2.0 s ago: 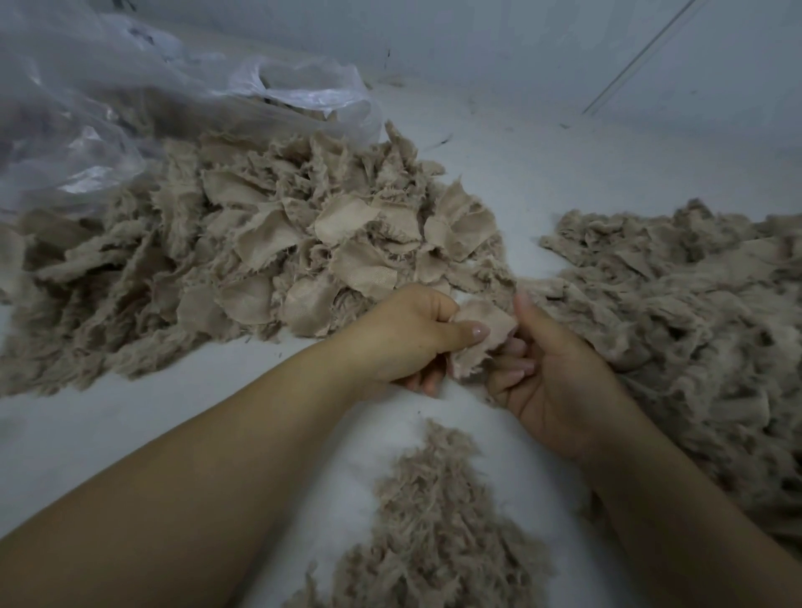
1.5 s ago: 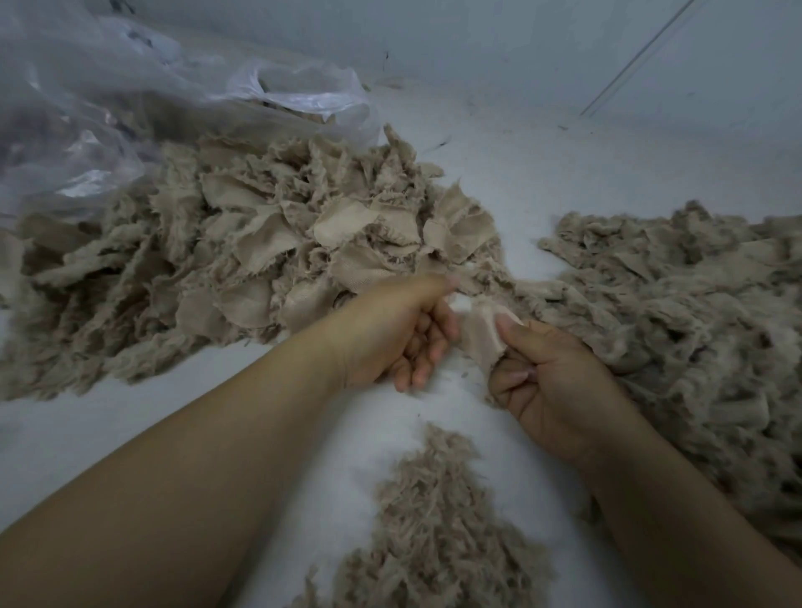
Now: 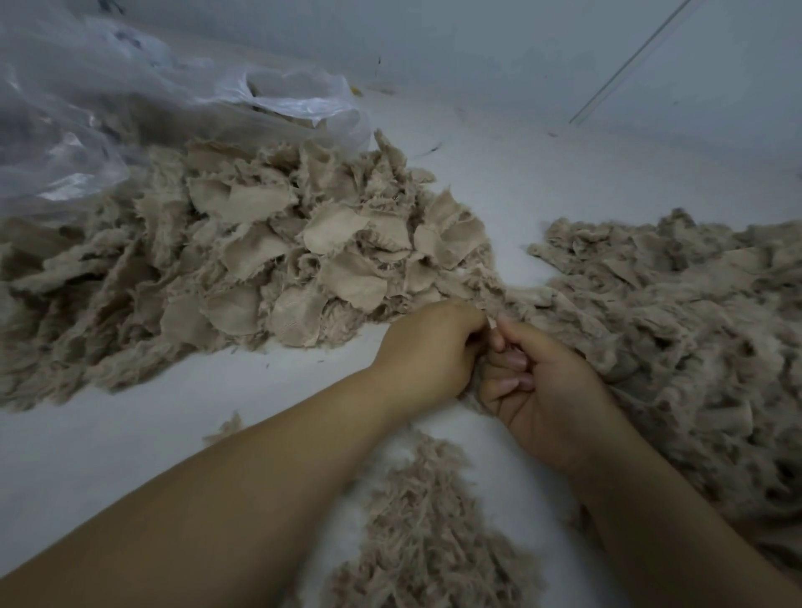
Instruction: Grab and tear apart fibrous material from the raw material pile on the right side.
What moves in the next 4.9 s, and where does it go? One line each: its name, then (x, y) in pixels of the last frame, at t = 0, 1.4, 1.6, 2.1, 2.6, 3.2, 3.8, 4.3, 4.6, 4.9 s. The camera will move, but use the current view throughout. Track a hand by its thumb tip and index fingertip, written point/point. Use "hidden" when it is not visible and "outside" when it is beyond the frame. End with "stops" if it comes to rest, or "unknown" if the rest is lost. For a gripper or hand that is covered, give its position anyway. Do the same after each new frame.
beige frayed fabric scrap: (486, 336) (479, 353) (481, 343) (491, 338) (475, 339) (478, 330) (473, 335) (480, 325) (473, 341) (355, 197)
left hand: (475, 339)/(482, 344) (445, 330)/(465, 329) (456, 317)/(463, 315) (478, 325)/(467, 334) (471, 293)/(467, 331) (477, 351)/(450, 363) (469, 358)/(450, 376) (419, 260)/(437, 281) (481, 318)/(478, 338) (358, 217)/(396, 230)
right hand: (499, 314)/(500, 339) (480, 322)/(487, 335) (487, 324)/(485, 332) (486, 309)/(443, 330) (479, 322)/(450, 341) (487, 320)/(464, 325) (487, 322)/(459, 332) (493, 314)/(484, 323) (484, 319)/(466, 326) (493, 316)/(485, 336)

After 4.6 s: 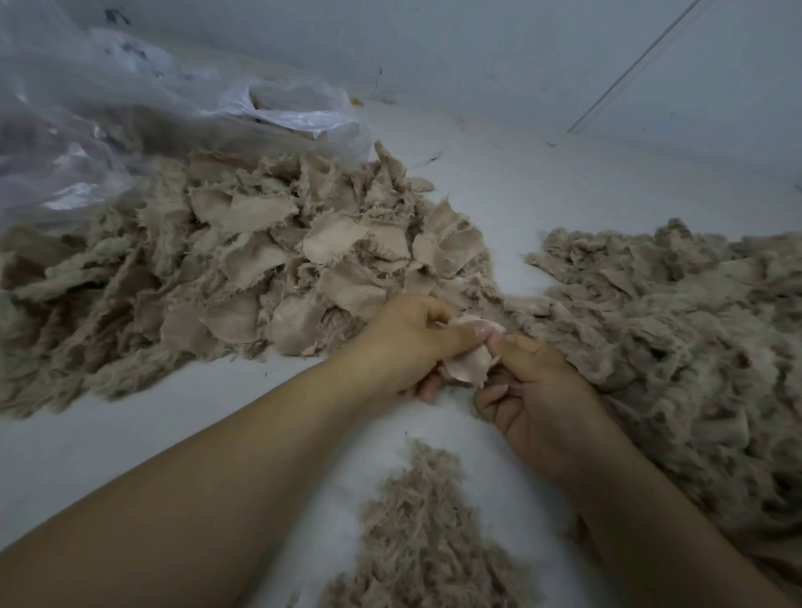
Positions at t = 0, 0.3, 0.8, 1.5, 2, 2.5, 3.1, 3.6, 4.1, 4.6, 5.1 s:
beige frayed fabric scrap: (471, 351) (354, 209) (340, 225) stops
beige frayed fabric scrap: hidden hidden hidden (472, 333) (461, 334) (465, 341) (362, 251) stops
beige frayed fabric scrap: hidden hidden hidden hidden hidden hidden hidden hidden (476, 325) (463, 338) (470, 324)
left hand: (479, 328)/(477, 348) (358, 227)/(395, 240) (429, 316)/(437, 315) (451, 309)/(462, 311) (450, 285)/(450, 322) (451, 385)/(439, 384) (480, 310)/(474, 334) (478, 328)/(483, 329) (464, 339)/(460, 299) (418, 332)/(428, 333) (472, 321)/(472, 331)
right hand: (482, 329)/(464, 336) (491, 325)/(483, 345) (493, 326)/(478, 331) (478, 333)/(486, 341) (476, 335)/(486, 344) (479, 336)/(476, 344) (503, 324)/(497, 335) (506, 325)/(502, 329) (508, 326)/(507, 317) (506, 329)/(524, 341) (496, 322)/(506, 338)

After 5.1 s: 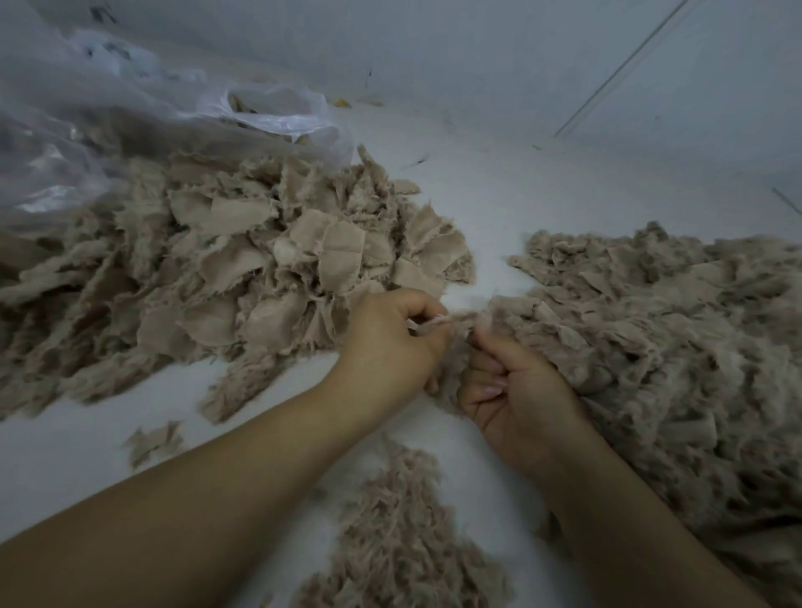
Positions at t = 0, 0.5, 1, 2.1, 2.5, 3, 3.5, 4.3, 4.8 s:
beige frayed fabric scrap: (447, 326) (455, 338) (453, 347) (446, 367) (447, 365) (467, 358) (457, 349) (460, 356) (456, 364)
left hand: (450, 323)/(448, 333) (387, 312)/(396, 317) (450, 331)/(445, 336) (438, 313)/(435, 327) (448, 301)/(442, 319) (442, 352)/(429, 373) (477, 355)/(442, 372) (456, 397)/(424, 397) (474, 356)/(439, 376)
right hand: (474, 323)/(483, 340) (466, 333)/(494, 350) (461, 320)/(437, 351) (455, 337)/(431, 355) (459, 330)/(431, 354) (479, 327)/(447, 337) (468, 320)/(426, 350) (481, 321)/(445, 336) (459, 329)/(429, 346)

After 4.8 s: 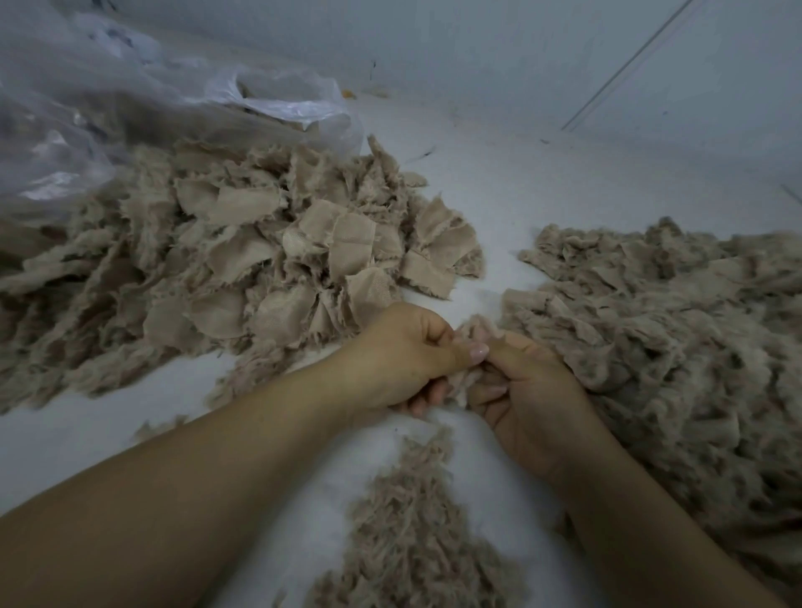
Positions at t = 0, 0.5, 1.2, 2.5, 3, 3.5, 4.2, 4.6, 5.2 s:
beige frayed fabric scrap: (470, 360) (405, 234) (349, 195) stops
beige frayed fabric scrap: hidden hidden (472, 337) (455, 312) (460, 334) (469, 322) (457, 302) (464, 330) (450, 361)
left hand: (488, 351)/(452, 371) (417, 258)/(425, 272) (456, 327)/(467, 331) (418, 270)/(427, 299) (476, 322)/(455, 323) (462, 305)/(461, 314) (454, 309)/(442, 301) (454, 312)/(439, 346) (459, 305)/(444, 336)
right hand: (473, 324)/(440, 341) (504, 321)/(505, 341) (518, 313)/(503, 324) (502, 331)/(505, 335) (476, 334)/(492, 346) (499, 320)/(502, 348) (483, 316)/(472, 322) (480, 323)/(484, 342) (460, 341)/(453, 357)

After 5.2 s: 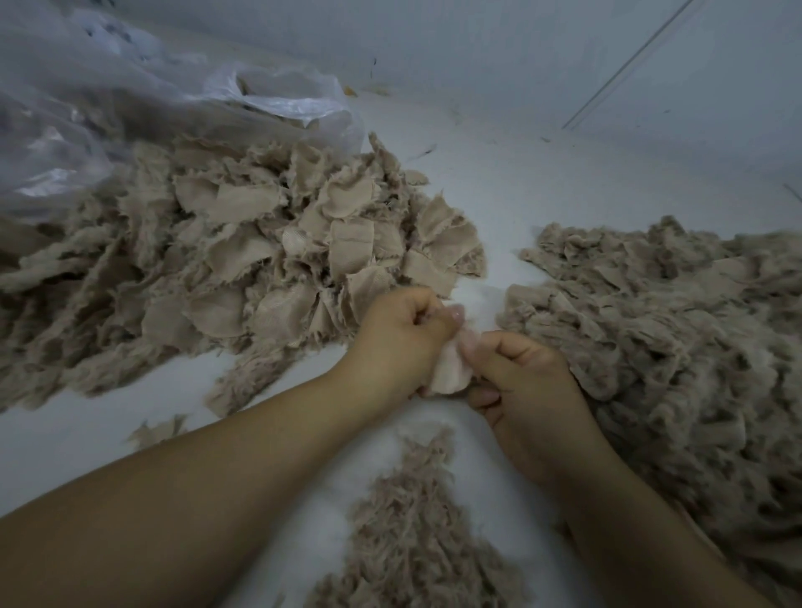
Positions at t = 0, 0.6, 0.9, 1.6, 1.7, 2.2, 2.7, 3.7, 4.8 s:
beige frayed fabric scrap: (451, 361) (475, 346) (475, 340) (490, 340) (485, 342) (470, 330) (367, 295) stops
beige frayed fabric scrap: hidden hidden hidden hidden hidden hidden hidden (535, 300) (483, 333)
left hand: (461, 304)/(445, 335) (459, 285)/(448, 340) (442, 291)/(441, 338) (472, 350)/(433, 376) (479, 334)/(448, 355) (457, 304)/(443, 341) (483, 345)/(494, 337) (505, 298)/(517, 305) (467, 352)/(474, 327)
right hand: (462, 340)/(455, 357) (482, 319)/(464, 333) (488, 318)/(463, 327) (494, 314)/(482, 331) (485, 317)/(476, 337) (489, 312)/(484, 341) (528, 315)/(515, 349) (512, 335)/(517, 343) (510, 296)/(477, 329)

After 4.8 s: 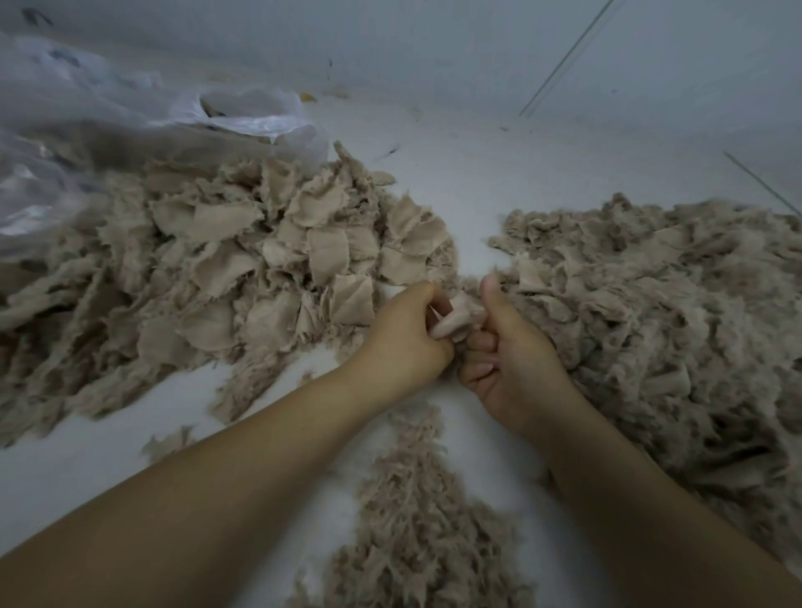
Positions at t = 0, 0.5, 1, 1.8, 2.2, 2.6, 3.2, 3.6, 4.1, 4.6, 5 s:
beige frayed fabric scrap: (457, 318) (449, 327) (441, 339) (449, 327) (433, 332) (449, 333) (356, 295) stops
beige fluffy fiber clump: hidden hidden hidden hidden hidden hidden hidden (458, 335) (443, 344) (443, 333) (444, 353)
left hand: (446, 338)/(450, 314) (450, 331)/(440, 311) (420, 302)/(424, 308) (431, 320)/(418, 293) (412, 301)/(418, 308) (433, 320)/(433, 300) (473, 338)/(466, 327) (441, 327)/(441, 337) (442, 295)/(434, 322) (421, 302)/(428, 324) (449, 313)/(435, 336)
right hand: (477, 282)/(452, 315) (463, 299)/(442, 323) (452, 309)/(431, 335) (462, 308)/(448, 325) (449, 318)/(435, 332) (464, 307)/(448, 320) (496, 302)/(493, 327) (480, 314)/(484, 320) (444, 321)/(437, 330) (456, 316)/(442, 324) (443, 323)/(440, 345)

